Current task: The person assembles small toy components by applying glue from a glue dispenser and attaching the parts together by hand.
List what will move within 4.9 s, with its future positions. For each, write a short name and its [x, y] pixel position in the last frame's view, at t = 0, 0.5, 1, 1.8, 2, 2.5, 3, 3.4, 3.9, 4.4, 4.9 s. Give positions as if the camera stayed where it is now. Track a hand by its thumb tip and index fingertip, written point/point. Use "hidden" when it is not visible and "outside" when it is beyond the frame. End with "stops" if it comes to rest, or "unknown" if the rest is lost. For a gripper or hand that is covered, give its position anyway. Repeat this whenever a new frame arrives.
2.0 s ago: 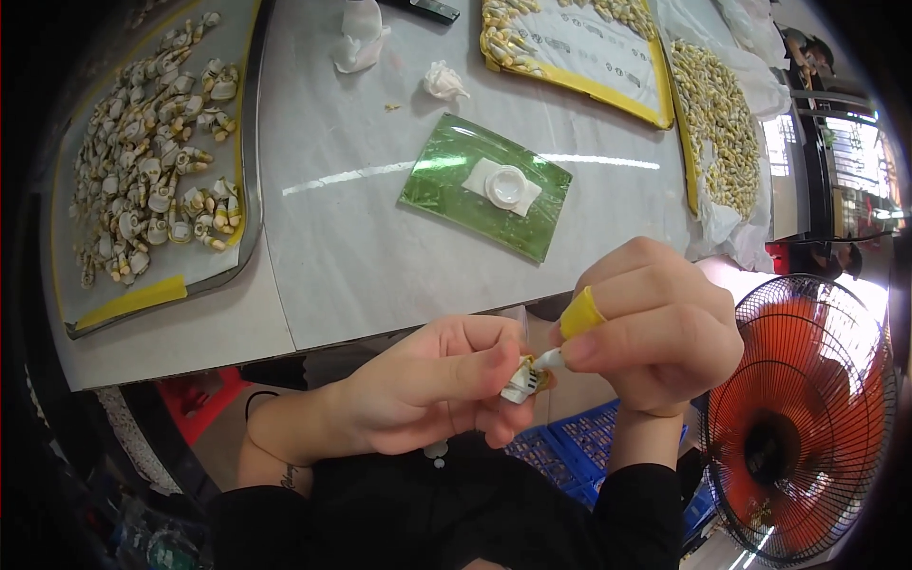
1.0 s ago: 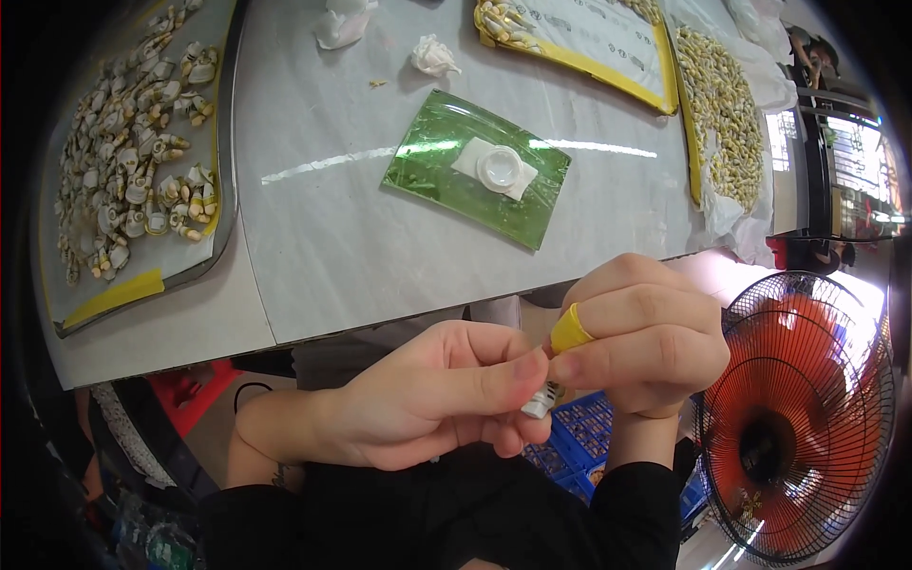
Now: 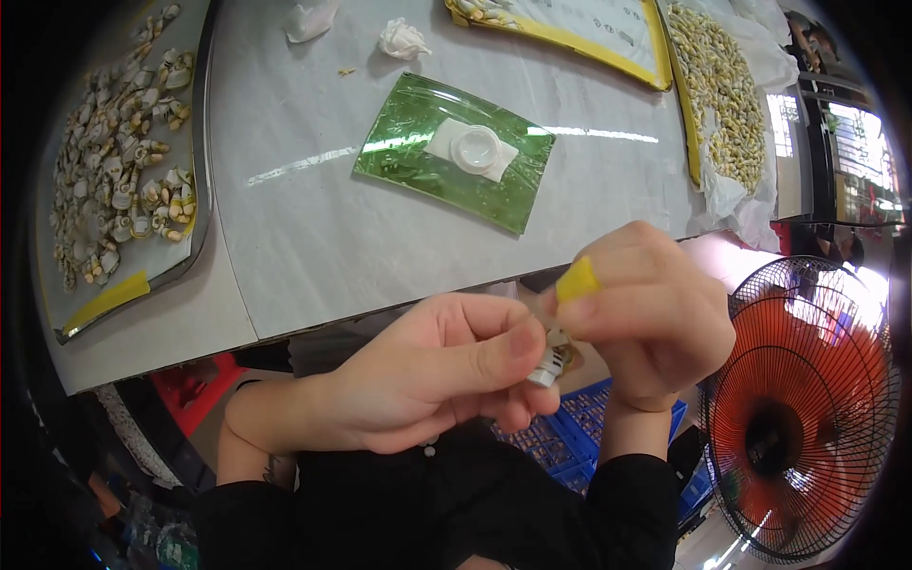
white and gold toy torso: [549, 365] [532, 392] [468, 378] [430, 372] [434, 370] [396, 331] [446, 321] [454, 344] [473, 393] [480, 362] [467, 364]
small white and gold toy arm: [557, 336] [555, 433] [487, 412] [449, 412] [452, 416] [408, 367] [459, 307] [481, 382] [503, 423] [507, 383] [487, 384]
small white and gold toy arm: hidden hidden [638, 124] [552, 162] [511, 162] [536, 184] [489, 324] [499, 347] [503, 385] [496, 350] [475, 358]
left hand: [525, 328]/[561, 366] [514, 468]/[549, 357] [452, 429]/[491, 355] [405, 425]/[454, 343] [407, 429]/[454, 337] [358, 362]/[433, 308] [397, 311]/[486, 281] [426, 390]/[451, 306] [475, 440]/[462, 365] [467, 392]/[511, 322] [455, 393]/[477, 337]
right hand: [578, 323]/[592, 297] [713, 139]/[715, 128] [647, 135]/[656, 135] [588, 170]/[579, 148] [559, 169]/[536, 147] [562, 195]/[565, 180] [488, 328]/[517, 329] [489, 341]/[519, 347] [489, 389]/[527, 386] [510, 353]/[527, 347] [499, 352]/[505, 353]

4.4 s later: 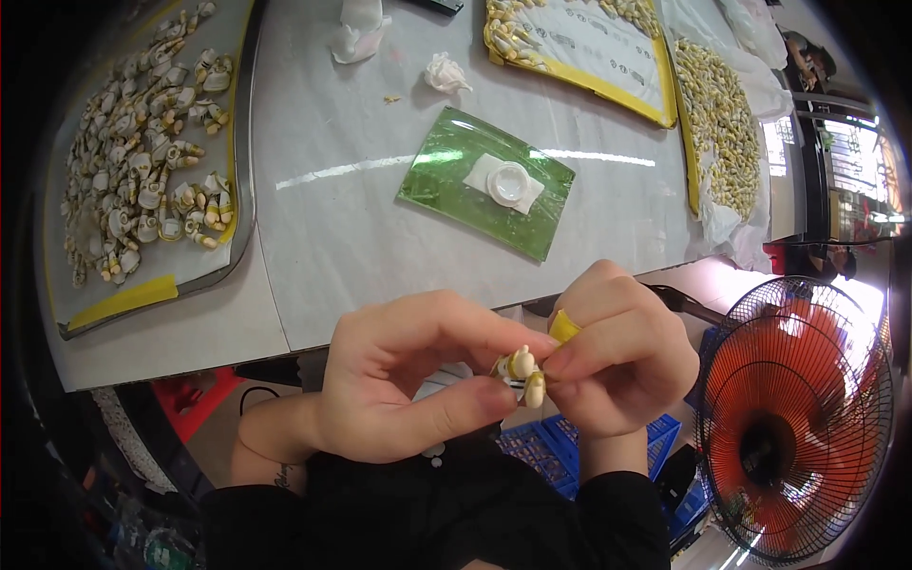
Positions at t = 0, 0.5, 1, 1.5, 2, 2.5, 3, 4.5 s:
small white and gold toy arm: [534, 389] [515, 391] hidden hidden hidden hidden hidden hidden
small white and gold toy arm: [523, 362] [504, 369] hidden hidden hidden hidden hidden hidden
white and gold toy torso: hidden hidden hidden hidden [196, 5] [420, 481] [474, 418] [483, 342]
left hand: [500, 398]/[537, 338] [488, 401]/[506, 351] [126, 73]/[140, 40] unknown
right hand: [531, 365]/[552, 358] [521, 365]/[532, 364] [618, 275]/[622, 264] [624, 305]/[627, 297] [606, 131]/[612, 104] [596, 11]/[589, 2] [605, 21]/[607, 17] [599, 268]/[622, 251]

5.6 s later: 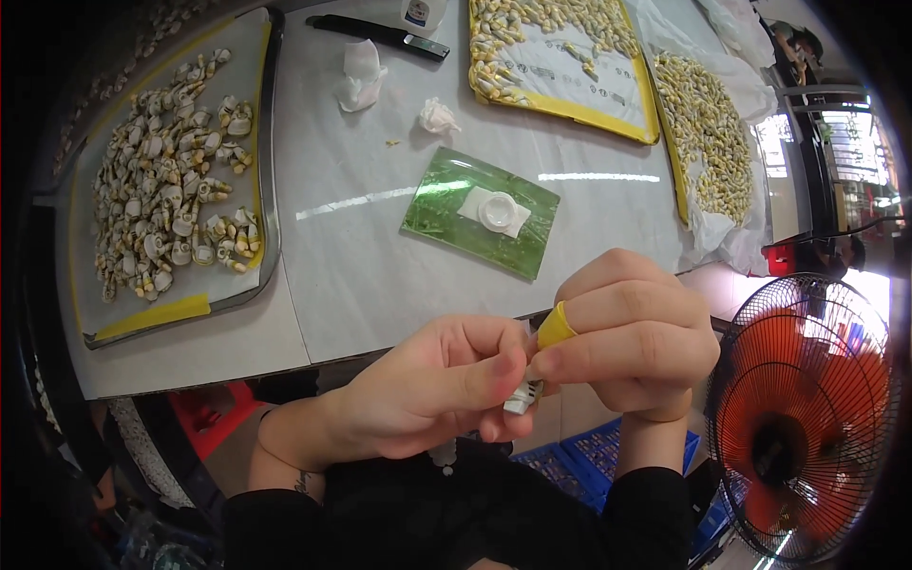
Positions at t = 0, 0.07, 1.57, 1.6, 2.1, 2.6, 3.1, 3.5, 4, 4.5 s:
white and gold toy torso: [522, 395] [520, 393] [427, 357] [422, 356] [419, 371] [438, 367] [414, 368] [438, 345] [457, 350] [474, 396]
small white and gold toy arm: [533, 370] [531, 368] [413, 334] [406, 332] [393, 364] [417, 376] [411, 375] [437, 324] [465, 341] [496, 422]
small white and gold toy arm: hidden hidden hidden hidden [706, 166] [547, 204] [494, 223] [512, 335] [493, 349] [498, 390]
left hand: [508, 348]/[520, 386] [509, 348]/[520, 385] [384, 346]/[443, 339] [373, 336]/[437, 337] [368, 355]/[432, 346] [397, 393]/[466, 347] [366, 396]/[442, 339] [383, 347]/[458, 322] [420, 366]/[474, 318] [485, 441]/[473, 372]
right hand: [559, 355]/[545, 353] [557, 358]/[546, 353] [692, 187]/[694, 178] [691, 185]/[692, 178] [702, 173]/[705, 181] [562, 218]/[554, 195] [531, 236]/[516, 224] [531, 324]/[549, 327] [519, 369]/[518, 350] [495, 393]/[520, 386]

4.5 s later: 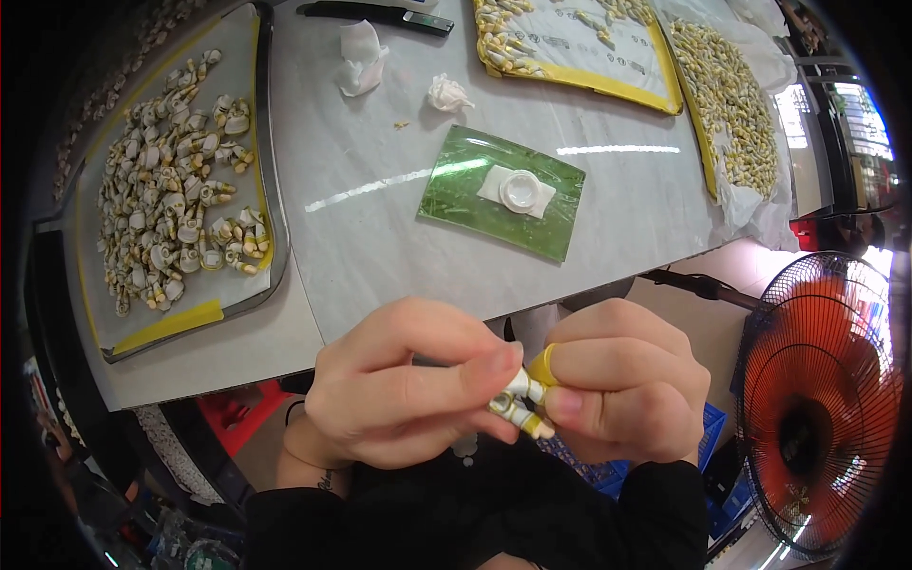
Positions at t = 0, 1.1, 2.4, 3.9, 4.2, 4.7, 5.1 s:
white and gold toy torso: hidden hidden hidden [490, 359] [509, 363] [522, 396] [538, 408]
small white and gold toy arm: hidden hidden hidden [527, 202] [558, 340] [528, 374] [542, 382]
left hand: [517, 441]/[504, 370] [519, 409]/[541, 353] outside [449, 369]/[504, 333] [460, 329]/[515, 359] [497, 353]/[513, 391] [523, 375]/[533, 406]
right hand: [528, 391]/[554, 383] [540, 379]/[546, 371] [678, 290]/[678, 282] [561, 205]/[555, 193] [568, 310]/[587, 302] [556, 371]/[552, 358] [569, 379]/[566, 366]

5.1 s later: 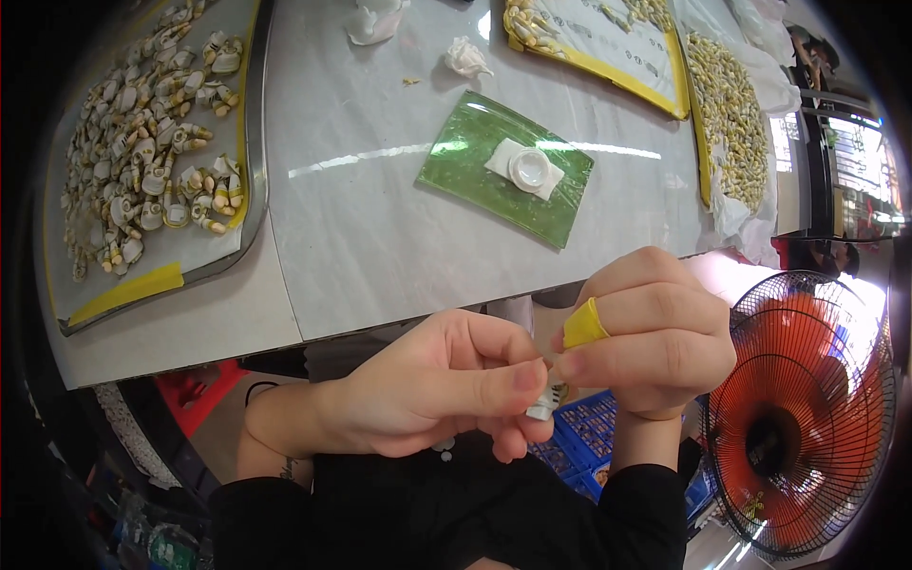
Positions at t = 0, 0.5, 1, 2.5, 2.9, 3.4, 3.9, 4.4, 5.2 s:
white and gold toy torso: [543, 400] [543, 387] [546, 393] [476, 346] [456, 349] [451, 345] [498, 339] [502, 363] [510, 329]
small white and gold toy arm: [554, 372] [568, 356] [574, 374] [487, 370] [469, 375] [454, 378] [512, 350] [533, 400] [513, 355]
small white and gold toy arm: hidden hidden hidden [574, 187] [554, 174] [542, 174] [543, 352] [543, 365] [543, 351]
left hand: [530, 364]/[535, 398] [524, 341]/[551, 389] [524, 352]/[565, 391] [455, 354]/[507, 316] [411, 376]/[488, 315] [406, 367]/[477, 310] [452, 343]/[520, 310] [484, 399]/[479, 328] [494, 362]/[497, 288]
right hand: [587, 370]/[577, 356] [603, 325]/[620, 286] [722, 166]/[720, 154] [593, 205]/[579, 181] [581, 186]/[577, 167] [577, 192]/[573, 181] [524, 358]/[577, 356] [528, 369]/[560, 361] [624, 286]/[659, 269]

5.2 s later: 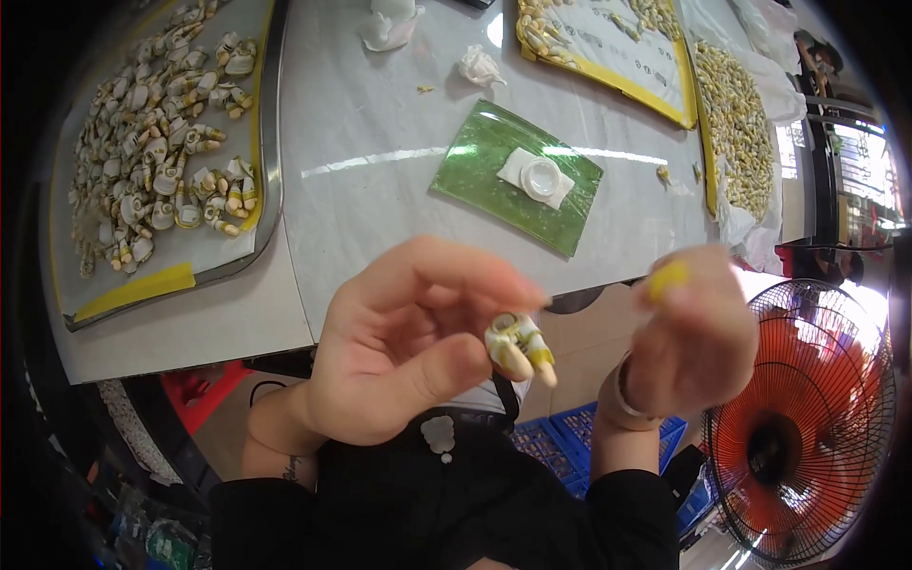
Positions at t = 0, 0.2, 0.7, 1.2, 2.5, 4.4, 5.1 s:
white and gold toy torso: [507, 335] [476, 339] [467, 375] hidden hidden hidden hidden
small white and gold toy arm: [510, 359] [497, 351] [475, 388] hidden hidden hidden hidden
small white and gold toy arm: [539, 355] [475, 324] [459, 353] hidden hidden hidden hidden
white and gold toy torso: hidden hidden hidden hidden [175, 86] [550, 386] [529, 364]
small white and gold toy arm: [663, 174] [663, 174] [652, 192] [703, 163] [683, 231] [558, 375] [558, 383]
left hand: [493, 366]/[495, 295] [465, 371]/[477, 304] [457, 399]/[494, 342] [126, 213]/[113, 178] [151, 9]/[208, 96] [532, 340]/[543, 385] [532, 429]/[512, 338]
right hand: [618, 291]/[651, 275] [655, 186]/[663, 168] [656, 198]/[662, 188] [693, 174]/[697, 161] [647, 229]/[649, 219] [580, 390]/[603, 360] [563, 370]/[606, 362]

